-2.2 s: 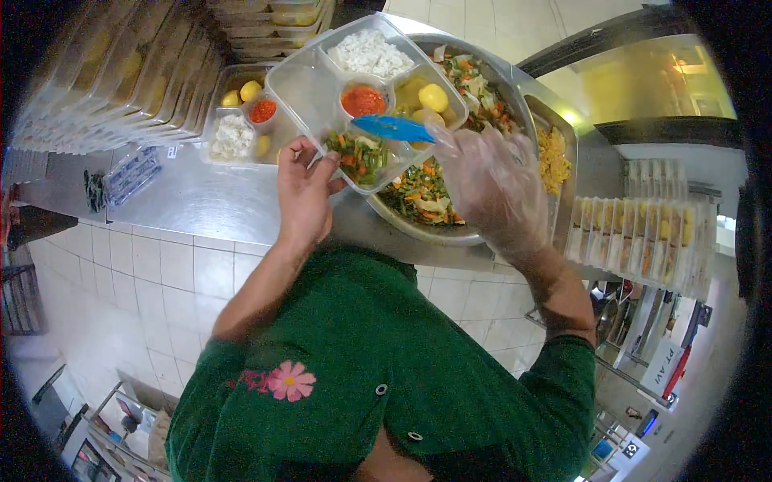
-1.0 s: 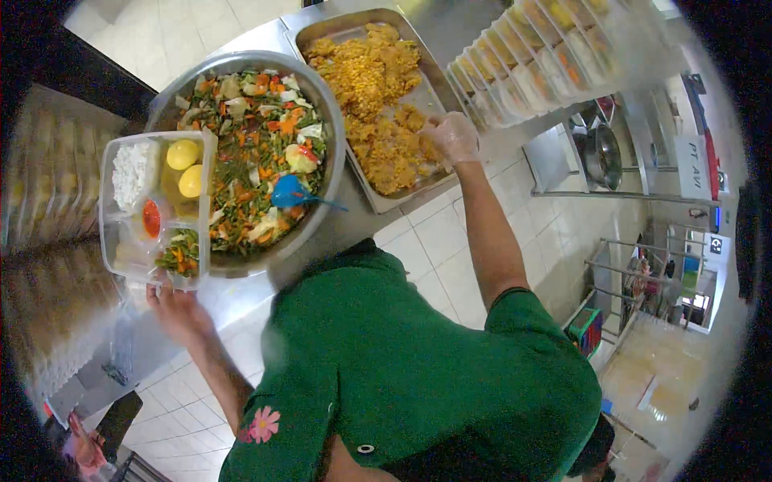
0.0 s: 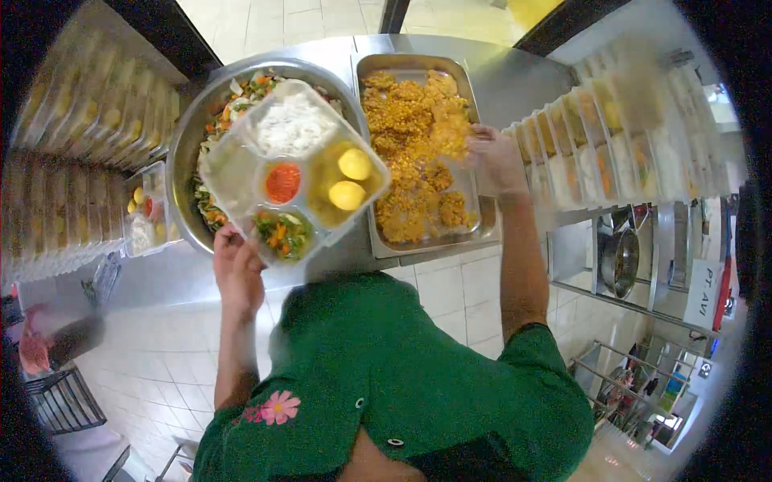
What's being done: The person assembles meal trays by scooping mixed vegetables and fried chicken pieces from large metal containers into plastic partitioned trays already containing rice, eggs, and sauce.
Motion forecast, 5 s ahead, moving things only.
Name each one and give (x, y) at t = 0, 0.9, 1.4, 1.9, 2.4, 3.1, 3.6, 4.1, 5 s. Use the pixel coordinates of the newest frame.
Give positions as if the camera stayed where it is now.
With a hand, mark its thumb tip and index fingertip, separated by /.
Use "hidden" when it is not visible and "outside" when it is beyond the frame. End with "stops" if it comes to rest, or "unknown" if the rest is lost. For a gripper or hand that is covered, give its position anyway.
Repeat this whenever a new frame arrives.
clear partitioned meal tray: (289, 178) (350, 190) (383, 171) (660, 58) (672, 105) (683, 137) (683, 117) stops
clear partitioned meal tray: (148, 210) (148, 210) (148, 210) (148, 210) (148, 210) (148, 210) (148, 210) (148, 210) (175, 205)
blue plastic serving spoon: (302, 210) (302, 210) (302, 210) (302, 210) (302, 210) (302, 210) (302, 210) (302, 210) (251, 166)
golden fried piece: (451, 135) (294, 151) (326, 103) hidden (680, 73) (692, 111) hidden hidden hidden
left hand: (252, 241)/(239, 227) (303, 238)/(290, 215) (297, 212)/(289, 180) unknown
right hand: (469, 138)/(471, 131) (333, 151)/(314, 141) (544, 168)/(535, 153) unknown

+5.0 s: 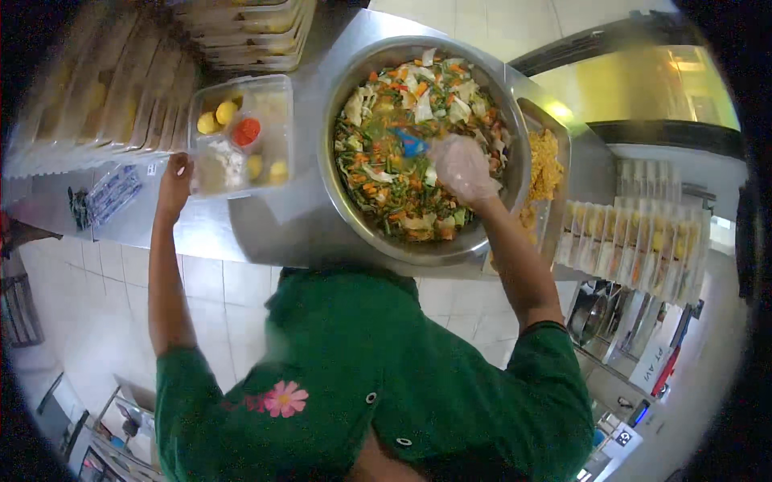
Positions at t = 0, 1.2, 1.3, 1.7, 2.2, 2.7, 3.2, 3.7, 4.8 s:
clear partitioned meal tray: (244, 134) (272, 175) (295, 174) (360, 177) (366, 182) (344, 151) (396, 164) (445, 193) (679, 210)
blue plastic serving spoon: (413, 145) (477, 118) (490, 99) (439, 103) (447, 116) (454, 214) stops
golden fried piece: hidden hidden hidden hidden hidden (544, 257) (516, 238) (537, 213) (693, 330)
left hand: (189, 162)/(186, 153) (216, 239)/(207, 228) (237, 236)/(227, 225) (303, 234)/(289, 220) (308, 236)/(297, 222) (301, 216)/(286, 197) (386, 247)/(368, 224) (445, 271)/(428, 253) (705, 261)/(698, 237)
right hand: (437, 147)/(437, 148) (497, 136)/(489, 135) (514, 121)/(504, 119) (480, 129)/(471, 113) (483, 158)/(482, 147) (482, 223)/(484, 228) (526, 226)/(528, 226) (537, 215)/(534, 214) (684, 308)/(685, 296)

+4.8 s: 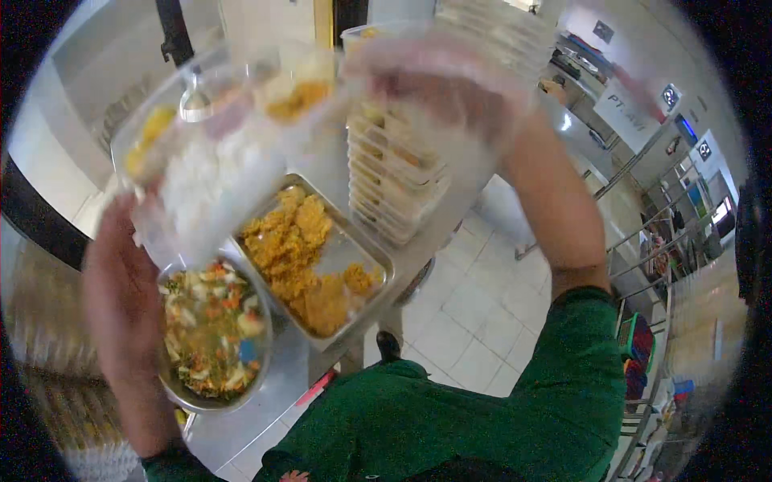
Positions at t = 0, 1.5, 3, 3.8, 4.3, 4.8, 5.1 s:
clear partitioned meal tray: hidden (162, 408) (174, 434) (154, 389) (159, 352) (170, 344) (166, 345)
blue plastic serving spoon: (249, 351) (249, 351) (226, 351) (228, 362) (185, 349) (148, 367) (159, 369)
left hand: (119, 204)/(137, 188) (189, 410)/(189, 410) (170, 469)/(167, 464) (147, 434)/(146, 431) (152, 398)/(147, 396) (163, 393)/(157, 390) (162, 395)/(155, 393)
right hand: (363, 94)/(349, 91) (302, 285)/(297, 273) (241, 345)/(241, 339) (238, 353)/(238, 349) (194, 339)/(195, 332) (169, 360)/(158, 355) (179, 359)/(167, 355)

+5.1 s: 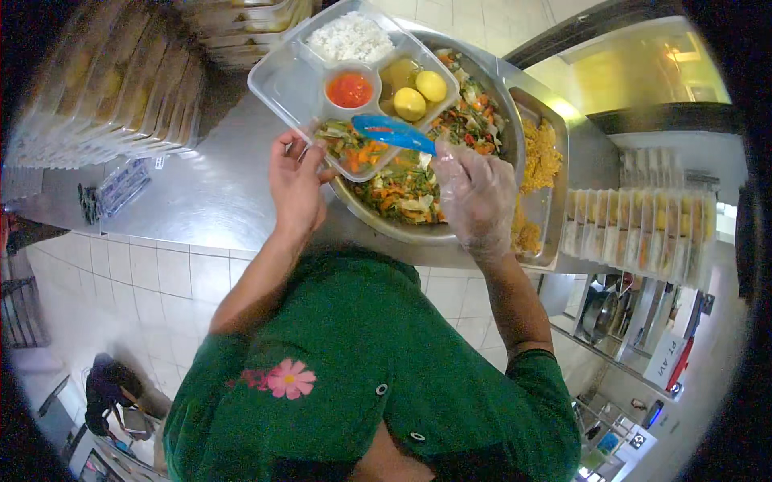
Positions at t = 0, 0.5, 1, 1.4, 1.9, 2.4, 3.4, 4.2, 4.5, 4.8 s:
clear partitioned meal tray: (701, 240) (701, 240) (701, 240) (701, 240) (701, 240) (701, 240) (701, 240) (701, 240) (701, 240) (684, 266)
clear partitioned meal tray: (351, 90) (330, 83) (359, 102) (425, 148) (495, 190) (544, 224) (735, 241) (708, 275) (708, 292) (704, 264)
blue plastic serving spoon: (392, 133) (472, 197) (456, 199) stops
golden fried piece: hidden hidden (522, 230) (511, 233) (583, 200) (518, 181) hidden hidden hidden hidden
stack of filled meal trays: (639, 233) (639, 233) (639, 233) (639, 233) (639, 233) (639, 233) (639, 233) (639, 233) (651, 252) (649, 252)
left hand: (320, 144)/(305, 131) (291, 138)/(275, 125) (304, 158)/(302, 135) (389, 205)/(384, 180) (460, 234)/(450, 214) (507, 242)/(503, 226) unknown
right hand: (448, 165)/(447, 148) (496, 209)/(500, 212) (538, 231)/(538, 227) (522, 226)/(520, 221) (592, 211)/(587, 200) (558, 176)/(552, 159) (739, 277)/(737, 273) (695, 286)/(695, 278) (576, 260)/(579, 251) (557, 259)/(561, 250)

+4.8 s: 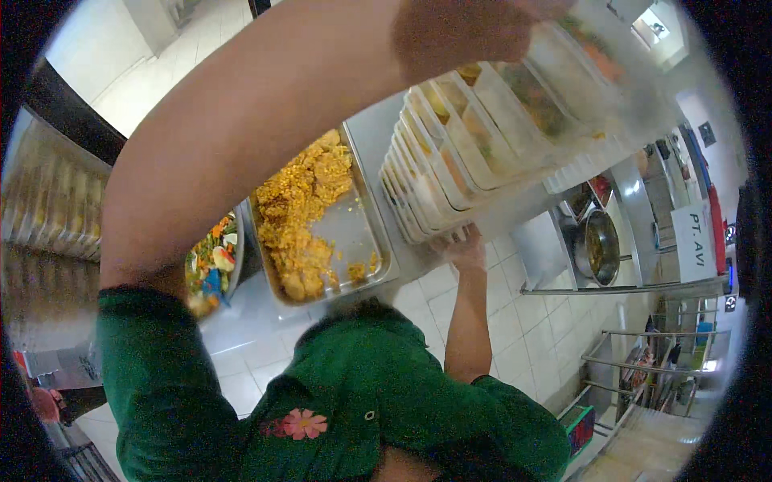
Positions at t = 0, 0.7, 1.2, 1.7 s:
clear partitioned meal tray: (531, 102) (521, 101) (486, 66) (457, 5)
clear partitioned meal tray: (564, 84) (553, 63) (517, 29) outside
clear partitioned meal tray: (603, 60) (606, 58) (551, 9) hidden
stack of filled meal trays: (482, 145) (480, 143) (450, 107) (422, 62)
left hand: outside/(602, 18) (549, 7)/(536, 7) outside outside
right hand: (439, 237)/(445, 222) (449, 218)/(441, 210) (416, 211)/(421, 199) (397, 145)/(404, 128)

